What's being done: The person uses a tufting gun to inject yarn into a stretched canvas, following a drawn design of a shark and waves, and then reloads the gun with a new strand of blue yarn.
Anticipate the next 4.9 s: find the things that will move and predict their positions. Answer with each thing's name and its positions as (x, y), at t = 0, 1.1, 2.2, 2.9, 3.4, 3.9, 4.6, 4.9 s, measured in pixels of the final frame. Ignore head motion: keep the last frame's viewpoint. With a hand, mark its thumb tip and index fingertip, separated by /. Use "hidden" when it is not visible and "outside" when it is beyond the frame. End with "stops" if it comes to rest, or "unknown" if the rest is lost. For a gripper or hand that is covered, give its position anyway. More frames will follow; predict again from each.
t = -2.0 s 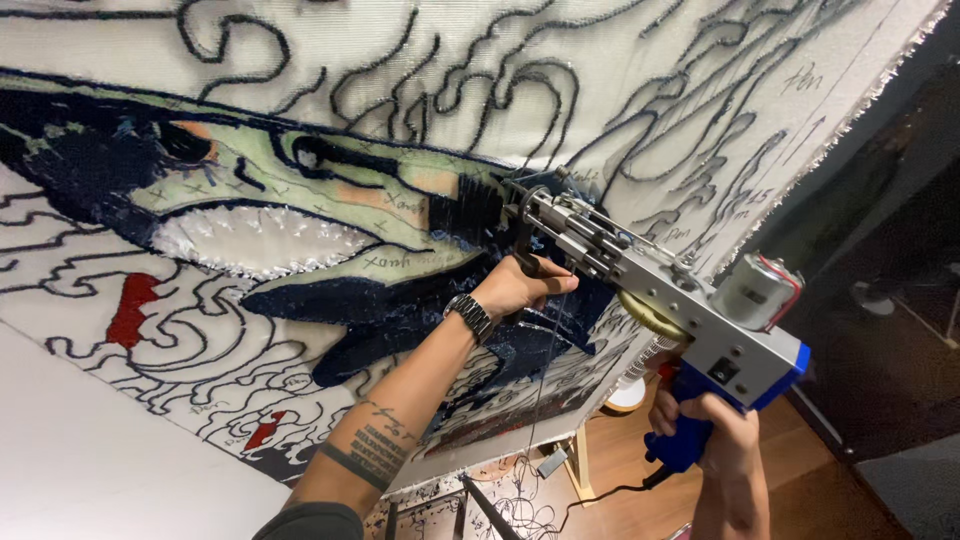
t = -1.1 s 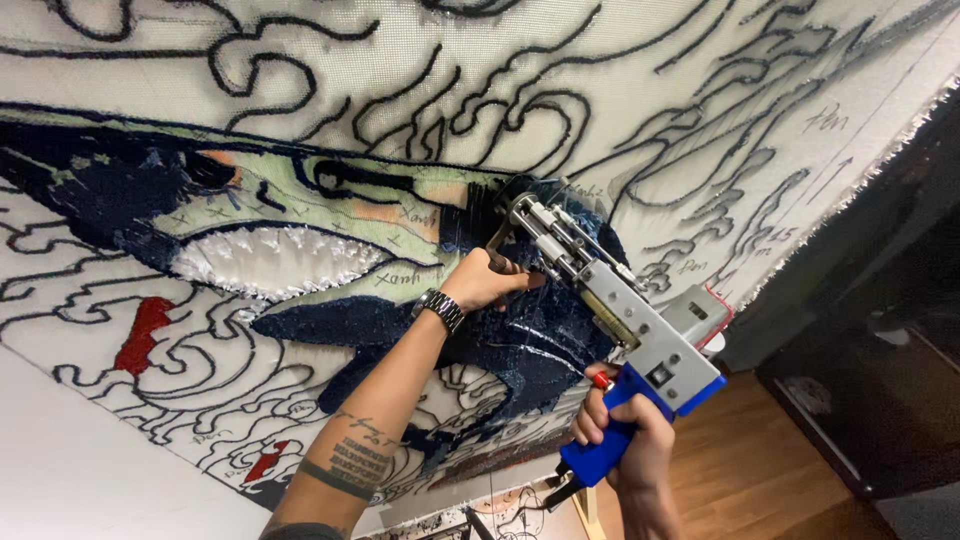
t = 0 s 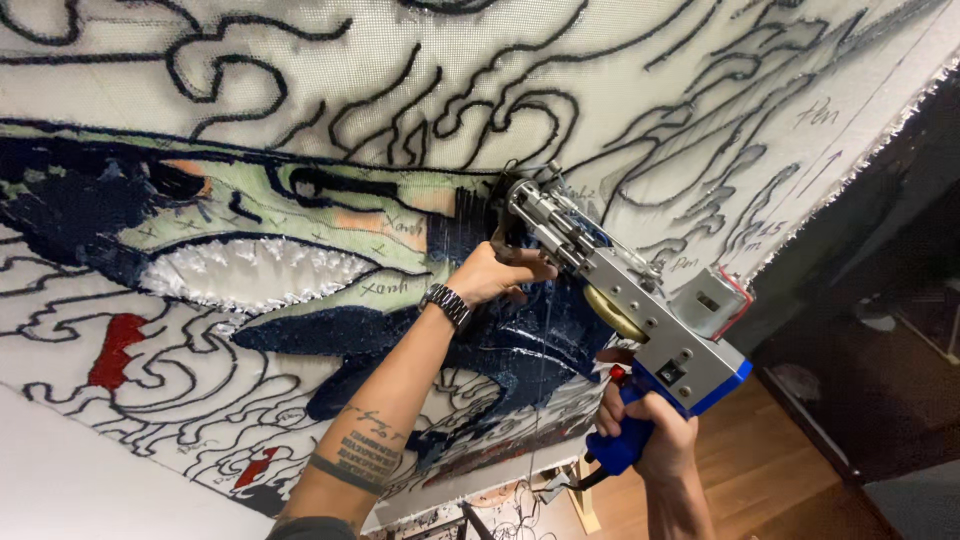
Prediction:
silver and blue tufting gun: (642, 307) (684, 350) (627, 314) (664, 326) (699, 364) (684, 347) (629, 313) (611, 312)
left hand: (550, 272)/(546, 266) (573, 320)/(575, 314) (540, 277)/(542, 274) (564, 286)/(564, 277) (590, 318)/(587, 314) (576, 318)/(572, 314) (541, 280)/(519, 279) (532, 279)/(520, 277)
right hand: (631, 405)/(604, 368) (695, 456)/(676, 404) (613, 406)/(587, 374) (657, 421)/(630, 384) (707, 467)/(679, 434) (695, 452)/(668, 415) (615, 406)/(585, 368) (594, 406)/(575, 372)

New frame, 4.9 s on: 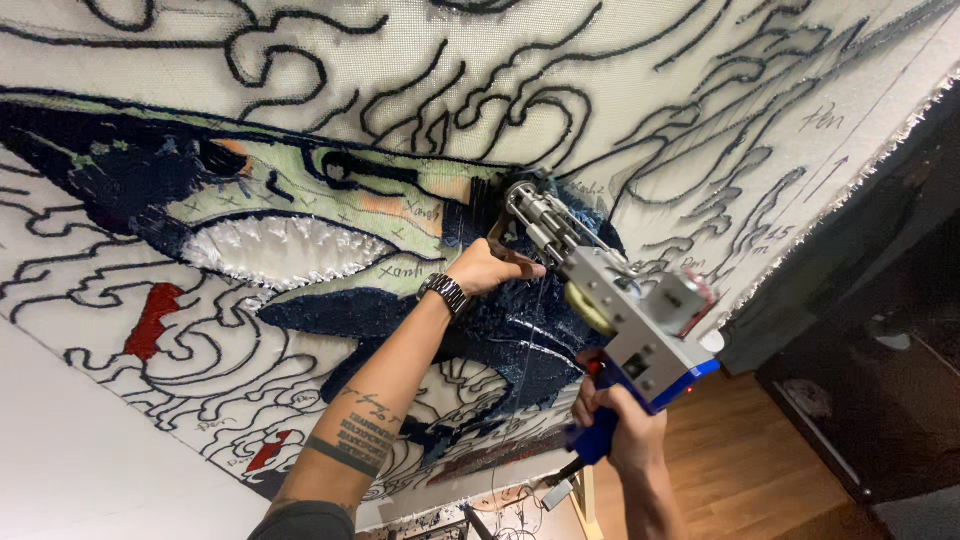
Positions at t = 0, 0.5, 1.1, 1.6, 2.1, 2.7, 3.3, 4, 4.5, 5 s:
silver and blue tufting gun: (618, 303) (621, 308) (641, 300) (686, 347) (705, 366) (675, 330) (628, 309) (626, 304) (637, 303) (676, 333)
left hand: (542, 270)/(531, 269) (540, 270)/(530, 268) (553, 267)/(552, 259) (588, 302)/(583, 294) (594, 319)/(593, 311) (565, 295)/(561, 295) (544, 273)/(522, 270) (537, 268)/(518, 272) (548, 267)/(540, 264) (581, 292)/(582, 288)
right hand: (600, 392)/(581, 359) (597, 393)/(571, 359) (622, 391)/(593, 353) (676, 425)/(663, 418) (703, 449)/(681, 419) (673, 415)/(661, 400) (607, 387)/(582, 360) (595, 384)/(573, 359) (611, 385)/(587, 355) (672, 430)/(636, 392)

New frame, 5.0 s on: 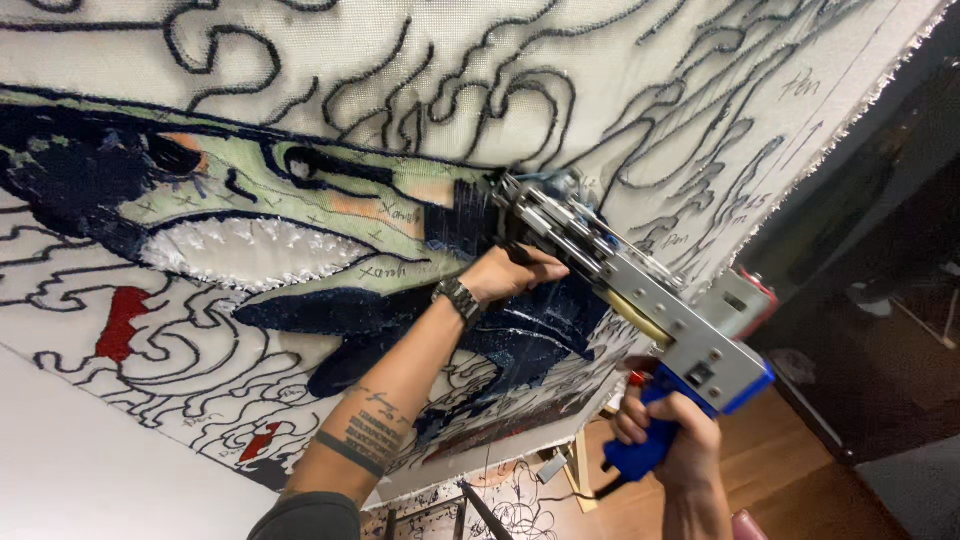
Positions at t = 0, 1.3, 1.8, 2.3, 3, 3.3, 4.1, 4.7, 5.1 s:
silver and blue tufting gun: (660, 312) (687, 320) (615, 294) (639, 257) (631, 272) (599, 284) (588, 272) stops
left hand: (565, 274)/(566, 270) (571, 285)/(572, 277) (523, 233)/(525, 242) (528, 224)/(511, 234) (536, 249)/(499, 260) (525, 235)/(507, 260) (507, 225)/(486, 248) (504, 215)/(490, 250) (502, 213)/(491, 248)
right hand: (656, 409)/(621, 372) (684, 414)/(654, 382) (654, 381)/(664, 351) (681, 351)/(685, 313) (641, 360)/(637, 346) (640, 385)/(652, 353) (630, 369)/(646, 322) (638, 363)/(642, 300) (634, 366)/(635, 300)

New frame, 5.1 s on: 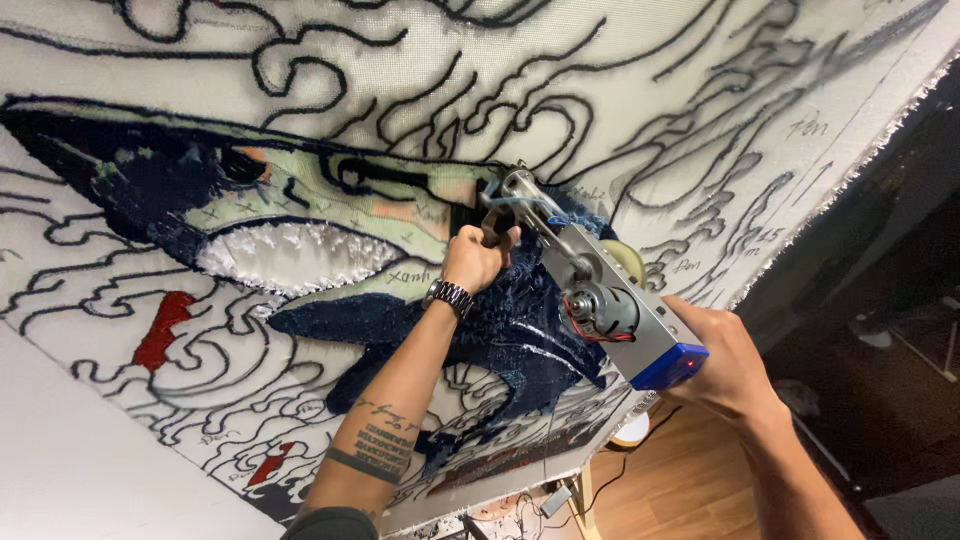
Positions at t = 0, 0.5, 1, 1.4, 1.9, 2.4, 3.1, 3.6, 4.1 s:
silver and blue tufting gun: (600, 285) (596, 283) (590, 285) (592, 280) (592, 276) (588, 274) (583, 271) (578, 271) (574, 267)
left hand: (521, 234)/(509, 266) (522, 232)/(511, 262) (514, 228)/(508, 248) (505, 219)/(502, 235) (483, 235)/(487, 230) (498, 223)/(485, 244) (503, 215)/(486, 253) (497, 215)/(486, 246) (494, 216)/(482, 249)
right hand: (651, 380)/(651, 316) (651, 380)/(648, 315) (659, 372)/(645, 306) (668, 369)/(644, 286) (661, 366)/(642, 300) (656, 364)/(636, 296) (654, 356)/(627, 292) (642, 358)/(627, 286) (641, 358)/(624, 284)

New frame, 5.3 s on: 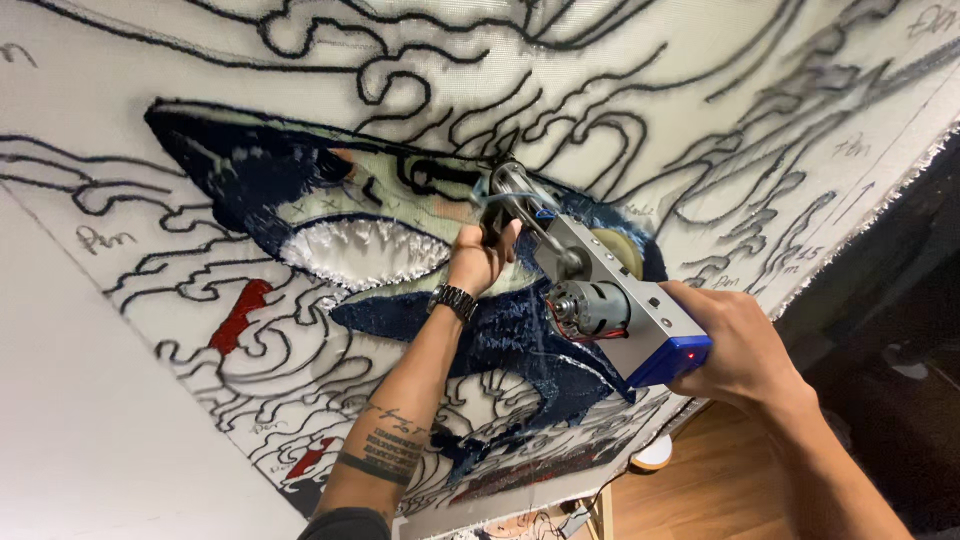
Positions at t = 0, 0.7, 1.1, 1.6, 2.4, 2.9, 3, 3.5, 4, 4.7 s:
silver and blue tufting gun: (600, 279) (595, 282) (586, 279) (583, 284) (573, 278) (570, 277) (566, 278) (561, 277) (552, 278) (541, 273)
left hand: (495, 230)/(501, 230) (515, 221)/(504, 263) (509, 221)/(502, 262) (504, 219)/(499, 261) (491, 218)/(488, 249) (484, 215)/(477, 238) (482, 214)/(478, 246) (464, 215)/(466, 221) (469, 218)/(467, 242) (460, 209)/(462, 248)
right hand: (671, 364)/(647, 293) (662, 366)/(638, 287) (660, 369)/(635, 288) (646, 360)/(628, 292) (636, 365)/(626, 296) (628, 362)/(621, 297) (625, 362)/(615, 291) (616, 361)/(615, 297) (617, 362)/(604, 297) (600, 352)/(585, 282)

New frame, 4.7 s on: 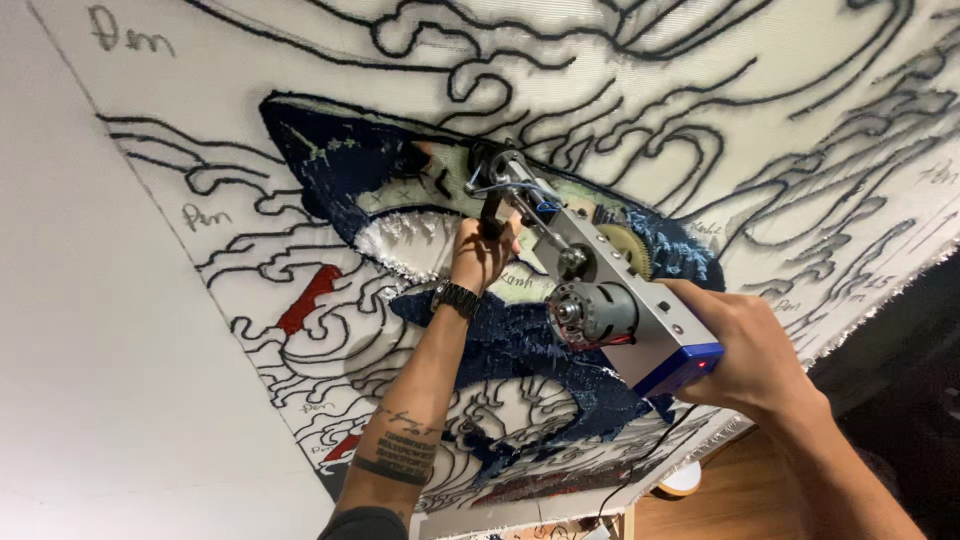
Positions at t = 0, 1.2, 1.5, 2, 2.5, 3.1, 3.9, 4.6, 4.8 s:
silver and blue tufting gun: (600, 280) (589, 284) (590, 293) (646, 342) (723, 344) (697, 342) (664, 342) (672, 330) (670, 328)
left hand: (521, 213)/(519, 251) (499, 209)/(500, 244) (516, 224)/(516, 247) (549, 290)/(557, 287) (581, 302)/(580, 292) (596, 338)/(537, 311) (559, 321)/(548, 318) (570, 317)/(558, 308) (568, 315)/(556, 306)
right hand: (659, 364)/(647, 292) (640, 385)/(630, 305) (640, 389)/(631, 308) (663, 409)/(663, 383) (732, 446)/(697, 400) (716, 432)/(674, 392) (673, 433)/(639, 379) (669, 425)/(649, 377) (665, 422)/(649, 371)

